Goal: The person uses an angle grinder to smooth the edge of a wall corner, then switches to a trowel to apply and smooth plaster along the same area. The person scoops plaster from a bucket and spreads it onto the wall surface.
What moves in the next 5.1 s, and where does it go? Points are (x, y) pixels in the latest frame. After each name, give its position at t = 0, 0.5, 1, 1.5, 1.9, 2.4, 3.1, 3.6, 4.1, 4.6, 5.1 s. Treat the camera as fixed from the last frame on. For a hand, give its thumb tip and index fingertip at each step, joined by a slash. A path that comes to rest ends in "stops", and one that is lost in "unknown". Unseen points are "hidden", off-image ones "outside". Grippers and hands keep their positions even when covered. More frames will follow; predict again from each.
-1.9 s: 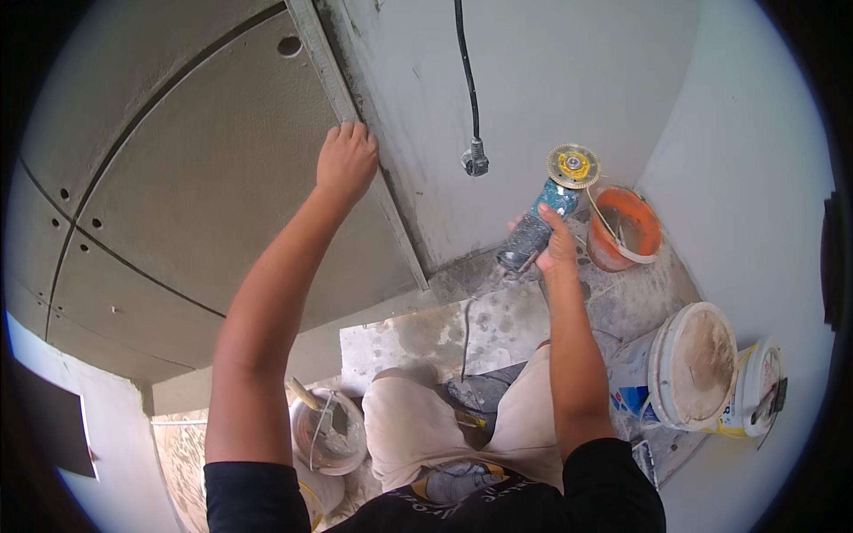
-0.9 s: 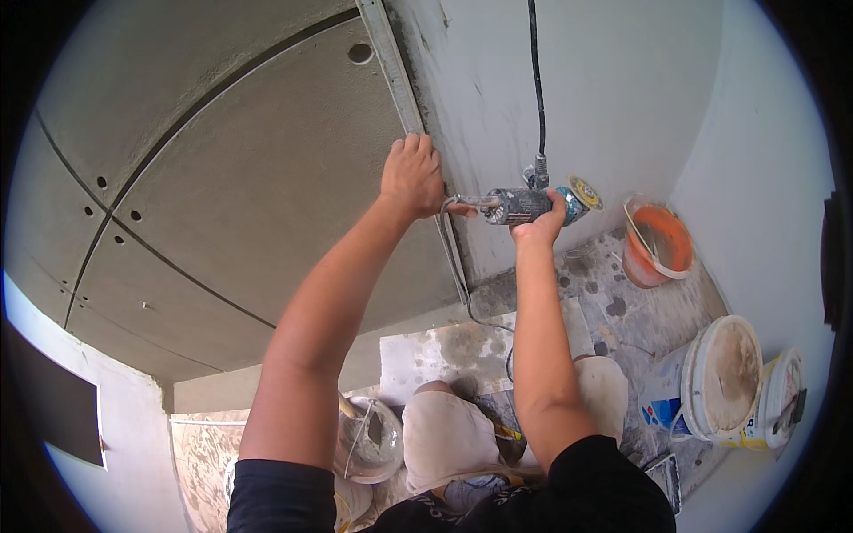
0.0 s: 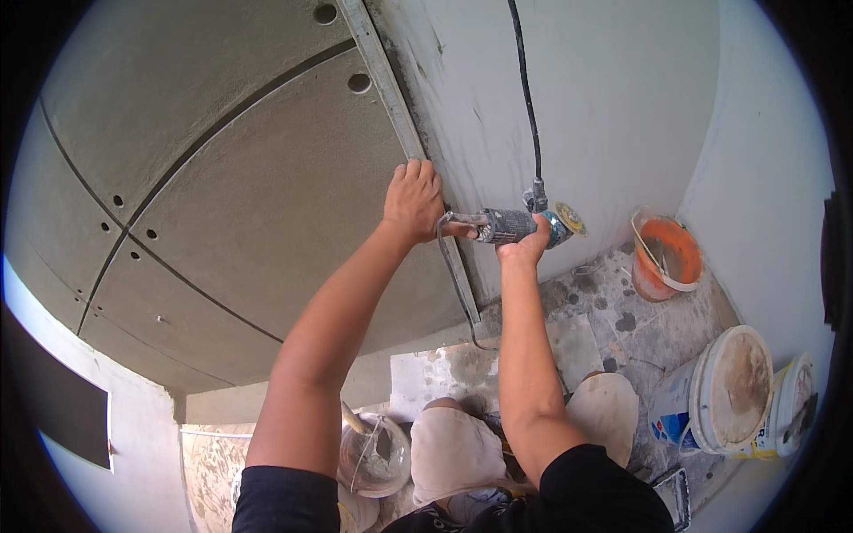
teal angle grinder with yellow disc: (525, 227) (521, 227) (521, 226) (519, 225) (526, 231) (572, 289) (547, 306) (514, 284) (497, 228) (492, 210) (490, 207)
left hand: (472, 244)/(422, 191) (460, 234)/(421, 187) (447, 219)/(424, 189) (462, 245)/(421, 188) (453, 218)/(428, 186) (424, 185)/(423, 175) (416, 185)/(393, 126) (412, 181)/(400, 117) (413, 171)/(405, 116) stops
right hand: (537, 211)/(529, 207) (533, 212)/(523, 210) (533, 212)/(519, 210) (531, 212)/(518, 209) (538, 212)/(526, 212) (568, 275)/(565, 278) (535, 309)/(541, 305) (500, 295)/(517, 281) (484, 241)/(498, 226) (480, 224)/(490, 211) (476, 220)/(489, 207)

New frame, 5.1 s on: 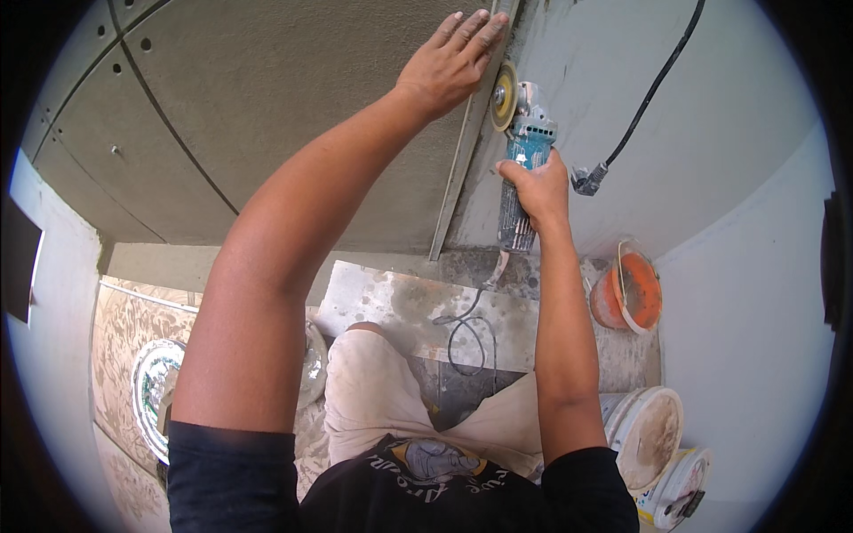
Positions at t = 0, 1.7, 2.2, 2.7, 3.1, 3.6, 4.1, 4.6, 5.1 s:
teal angle grinder with yellow disc: (525, 160) (516, 177) (513, 185) (505, 199) (501, 206) (493, 213) (497, 194) (507, 180) (513, 164)
right hand: (506, 165)/(523, 159) (496, 180)/(517, 176) (495, 189)/(512, 182) (488, 204)/(507, 197) (483, 210)/(503, 203) (478, 218)/(500, 211) (483, 201)/(506, 194) (487, 187)/(512, 184) (493, 171)/(519, 166)

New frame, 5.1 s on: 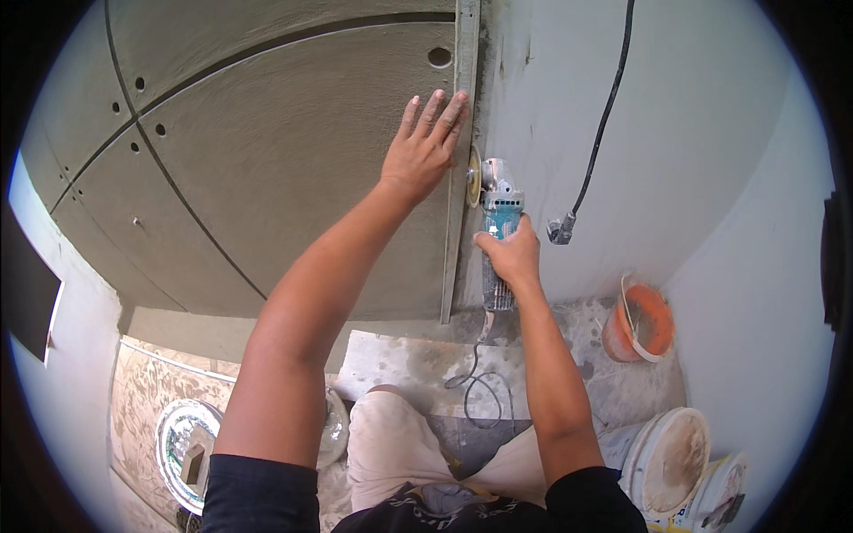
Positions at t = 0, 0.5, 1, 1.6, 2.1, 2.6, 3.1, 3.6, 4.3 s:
teal angle grinder with yellow disc: (500, 227) (507, 209) (509, 207) (500, 241) (496, 263) (495, 272) (493, 278) (491, 290) (489, 300)
right hand: (481, 236)/(506, 226) (487, 215)/(510, 205) (489, 213)/(510, 203) (483, 249)/(503, 239) (479, 270)/(500, 261) (477, 277)/(498, 269) (477, 285)/(497, 276) (477, 296)/(495, 287) (475, 306)/(493, 298)

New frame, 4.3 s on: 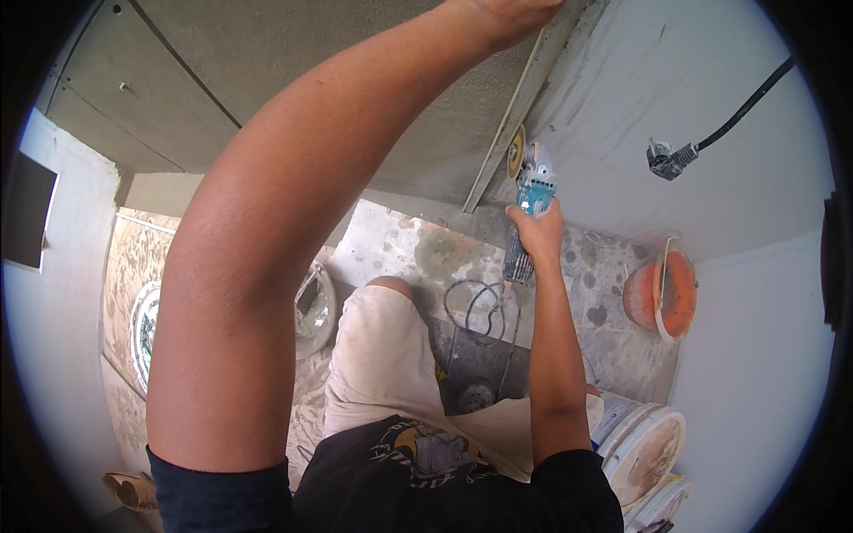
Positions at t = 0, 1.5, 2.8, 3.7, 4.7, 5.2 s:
teal angle grinder with yellow disc: (530, 207) (516, 226) (495, 234) (490, 238) (487, 241) (486, 244)
left hand: (550, 1)/outside (551, 2)/outside outside unknown
right hand: (513, 209)/(535, 205) (500, 229)/(518, 224) (484, 236)/(505, 232) (479, 240)/(499, 237) (475, 247)/(495, 244) (475, 248)/(495, 246)

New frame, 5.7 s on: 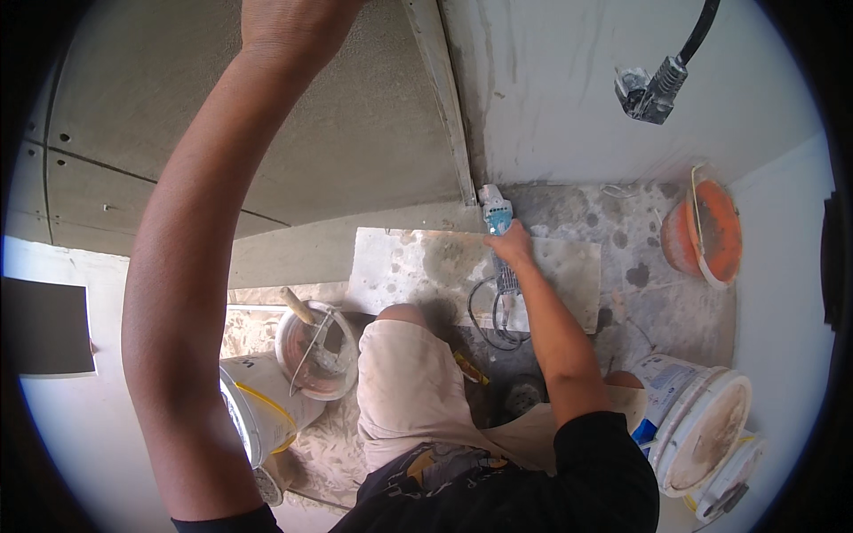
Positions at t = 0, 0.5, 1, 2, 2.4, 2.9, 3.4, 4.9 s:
teal angle grinder with yellow disc: (500, 228) (503, 220) (505, 211) (514, 186) (516, 171) (522, 153) (528, 135) (548, 109)
right hand: (487, 239)/(509, 228) (489, 232)/(511, 218) (489, 224)/(513, 208) (491, 202)/(521, 183) (493, 190)/(526, 170) (494, 169)/(528, 152) (493, 151)/(532, 132) (509, 125)/(548, 99)

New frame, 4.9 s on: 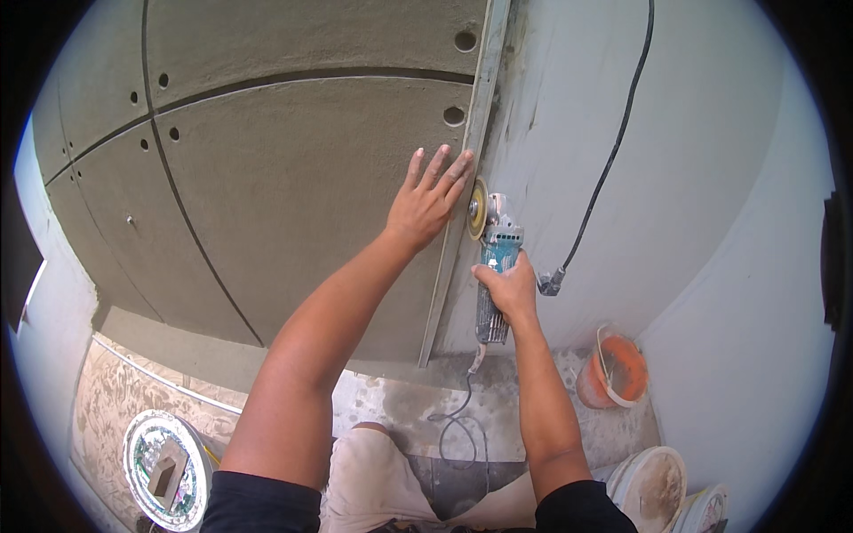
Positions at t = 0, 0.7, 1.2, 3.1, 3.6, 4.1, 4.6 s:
teal angle grinder with yellow disc: (498, 261) (506, 251) (512, 246) (517, 240) (517, 235) (524, 230) (557, 312)
left hand: (449, 219)/(469, 167) (448, 225)/(470, 172) (447, 234)/(469, 182) (436, 263)/(458, 224) (433, 271)/(455, 228) (429, 275)/(450, 235) (427, 258)/(446, 216)
right hand: (480, 268)/(498, 258) (484, 258)/(505, 248) (489, 255)/(511, 243) (491, 247)/(512, 237) (490, 242)/(514, 233) (494, 236)/(519, 227) (532, 314)/(558, 282)

